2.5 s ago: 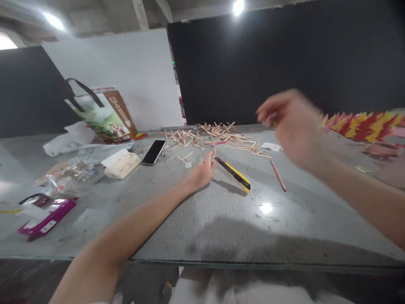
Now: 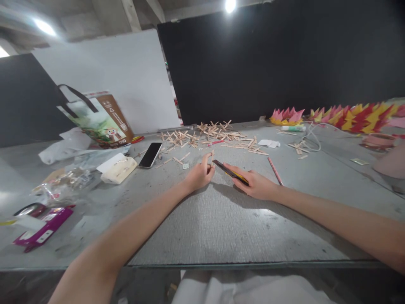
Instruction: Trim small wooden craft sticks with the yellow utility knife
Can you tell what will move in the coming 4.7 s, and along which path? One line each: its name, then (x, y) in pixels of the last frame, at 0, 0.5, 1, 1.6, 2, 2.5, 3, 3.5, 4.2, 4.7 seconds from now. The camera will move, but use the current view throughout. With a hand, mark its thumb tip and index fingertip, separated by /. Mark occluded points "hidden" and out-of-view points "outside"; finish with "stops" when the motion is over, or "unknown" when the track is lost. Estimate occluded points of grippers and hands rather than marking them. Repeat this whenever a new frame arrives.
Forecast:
right hand: (234, 180)/(224, 165) (234, 180)/(224, 164) (234, 181)/(224, 165) (234, 181)/(224, 164) (234, 181)/(224, 164) (234, 181)/(224, 165) (234, 181)/(224, 164) (234, 181)/(224, 164) (233, 181)/(220, 157) unknown

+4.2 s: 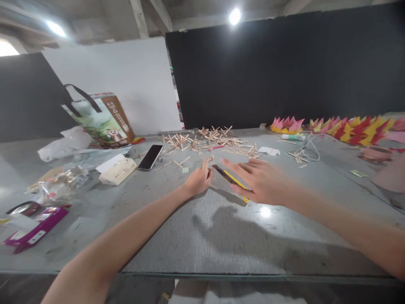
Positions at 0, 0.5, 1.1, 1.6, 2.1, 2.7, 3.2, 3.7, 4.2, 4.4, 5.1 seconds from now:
yellow and black utility knife: (230, 180) (230, 180) (230, 180) (235, 178) (238, 179) stops
left hand: (213, 171)/(213, 160) (212, 171)/(213, 161) (214, 171)/(214, 160) (215, 170)/(213, 160) (214, 174)/(213, 164) (215, 178)/(215, 167) stops

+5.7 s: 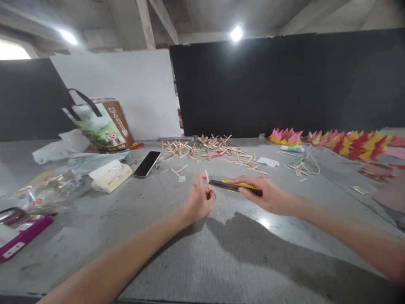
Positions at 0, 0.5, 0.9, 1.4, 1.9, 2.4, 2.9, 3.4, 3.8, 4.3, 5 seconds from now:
small wooden craft stick: (208, 180) (206, 178) (205, 177) (203, 176) (203, 176) (202, 175) (202, 174) (201, 175) (208, 178) stops
right hand: (240, 191)/(227, 184) (238, 195)/(226, 185) (236, 198)/(225, 188) (235, 192)/(224, 185) (236, 189)/(225, 182) (236, 188)/(223, 181) (236, 184)/(222, 178) (234, 187)/(221, 180) (239, 188)/(227, 183) (237, 199)/(226, 187) (238, 201)/(227, 187)

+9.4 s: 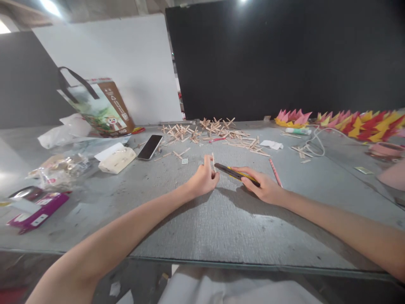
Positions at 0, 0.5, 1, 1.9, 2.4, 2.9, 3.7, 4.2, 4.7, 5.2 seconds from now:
small wooden craft stick: (213, 162) (212, 163) (212, 163) (217, 163) (216, 164) (215, 164) (211, 159) (211, 157) (211, 161) (208, 155)
left hand: (218, 175)/(216, 164) (222, 174)/(215, 163) (220, 173)/(215, 162) (217, 174)/(220, 164) (215, 173)/(219, 163) (213, 172)/(217, 160) (216, 169)/(213, 149) (219, 167)/(204, 144) (213, 169)/(216, 151) (213, 163)/(207, 147)

